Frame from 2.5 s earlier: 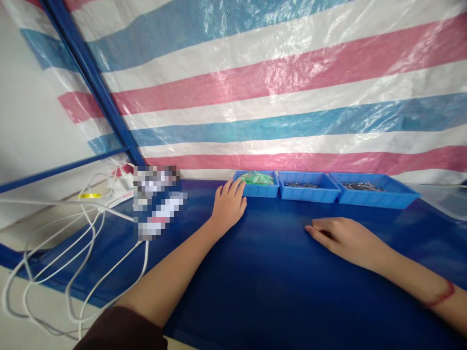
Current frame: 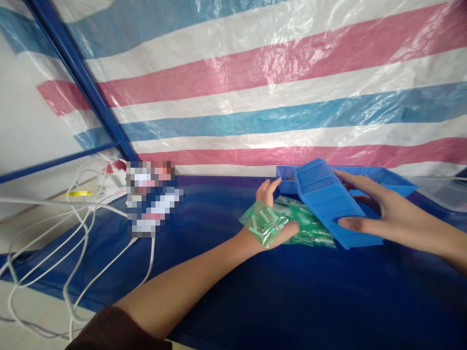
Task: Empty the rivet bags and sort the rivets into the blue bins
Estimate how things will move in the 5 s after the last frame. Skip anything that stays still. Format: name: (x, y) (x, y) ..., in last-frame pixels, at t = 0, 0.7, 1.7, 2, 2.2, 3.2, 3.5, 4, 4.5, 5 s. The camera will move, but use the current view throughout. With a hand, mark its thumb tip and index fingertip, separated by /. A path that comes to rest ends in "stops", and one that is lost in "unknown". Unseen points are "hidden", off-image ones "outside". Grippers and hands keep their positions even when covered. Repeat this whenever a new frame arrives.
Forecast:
blue plastic bin: (334, 204) (343, 198) (389, 163) (253, 137) (228, 164) (254, 178) stops
bunch of green rivet bags: (292, 223) (302, 223) (298, 225) (298, 225) (298, 225) (295, 228) (301, 234) (306, 221) (306, 227) (306, 227)
left hand: (297, 226)/(281, 181) (287, 195)/(292, 185) (340, 205)/(326, 195) (243, 165)/(234, 160) (220, 175)/(215, 173) (253, 189)/(248, 167) (316, 307)/(314, 220) (305, 247)/(303, 208) (311, 256)/(309, 213) (316, 258)/(306, 206)
right hand: (334, 216)/(329, 171) (344, 209)/(340, 166) unknown

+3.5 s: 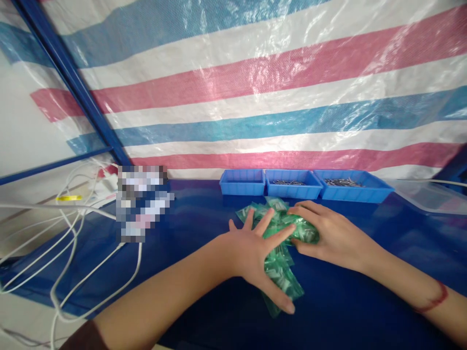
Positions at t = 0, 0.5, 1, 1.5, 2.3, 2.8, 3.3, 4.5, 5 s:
bunch of green rivet bags: (281, 235) (287, 223) (287, 229) (286, 229) (290, 224) (292, 226) (289, 229) (279, 235) (279, 235)
left hand: (290, 305)/(294, 222) (287, 248)/(286, 210) (292, 257)/(291, 216) (296, 259)/(289, 209) (276, 211)/(274, 197) (287, 223)/(284, 218) (318, 271)/(312, 228) (291, 246)/(296, 204) (295, 240)/(297, 224)
right hand: (296, 235)/(287, 215) (294, 233)/(290, 203) (296, 240)/(286, 219) (298, 222)/(295, 203) (293, 199)/(290, 190) (311, 197)/(291, 192) (319, 198)/(292, 193) unknown

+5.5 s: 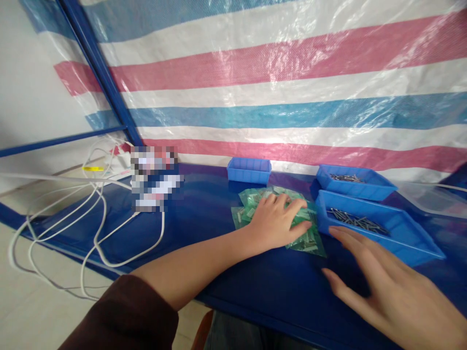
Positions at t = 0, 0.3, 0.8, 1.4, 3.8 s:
blue plastic bin: (374, 227) (374, 227) (374, 227) (374, 227) (390, 205)
batch of loose metal rivets: (357, 221) (357, 221) (357, 221) (357, 221) (364, 203)
left hand: (312, 223)/(303, 205) (306, 224)/(298, 215) (320, 229)/(310, 222) (308, 222)/(303, 205) (271, 194)/(264, 193)
right hand: (335, 275)/(333, 233) (292, 245)/(298, 204) (289, 240)/(300, 221) (297, 229)/(299, 216) (397, 196)/(412, 167)

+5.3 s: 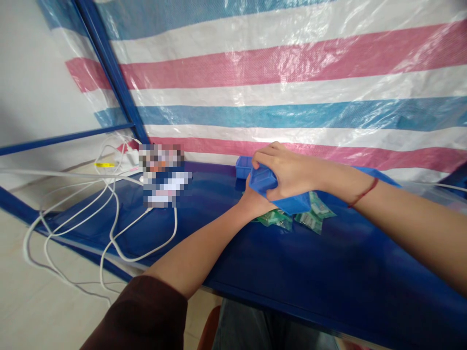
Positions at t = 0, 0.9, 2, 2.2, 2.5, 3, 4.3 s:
blue plastic bin: (281, 190) (283, 184) hidden hidden (375, 158) (303, 164) (306, 173)
left hand: (287, 198)/(286, 175) (286, 206)/(287, 202) (294, 214)/(295, 207) (294, 212)/(296, 203) (296, 211)/(297, 203) (297, 212)/(297, 203) (258, 176)/(259, 167)
right hand: (268, 193)/(252, 175) (283, 200)/(270, 185) unknown

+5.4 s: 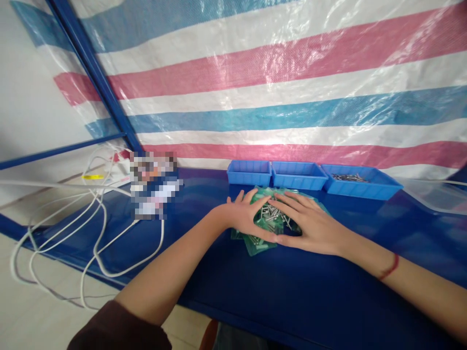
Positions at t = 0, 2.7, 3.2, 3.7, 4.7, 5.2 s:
blue plastic bin: (360, 182) hidden hidden (383, 192) (299, 193) (289, 197)
bunch of green rivet bags: (274, 219) (307, 223) stops
batch of loose metal rivets: (275, 215) (296, 211) (296, 211) (296, 211) hidden hidden
batch of loose metal rivets: (349, 177) hidden hidden (373, 198) (297, 216) (293, 219)
left hand: (275, 238)/(273, 195) (302, 233)/(306, 219) (301, 232)/(307, 219) (297, 229)/(310, 224) (306, 236)/(303, 205) (303, 231)/(293, 197)

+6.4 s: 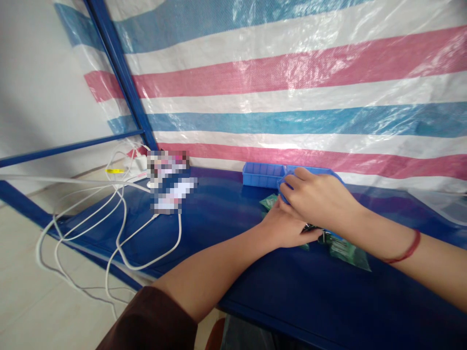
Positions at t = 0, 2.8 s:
blue plastic bin: (306, 193) (374, 185)
left hand: (322, 232)/(319, 215) (321, 226)/(321, 206)
right hand: (287, 195)/(291, 198) (398, 179)/(391, 174)

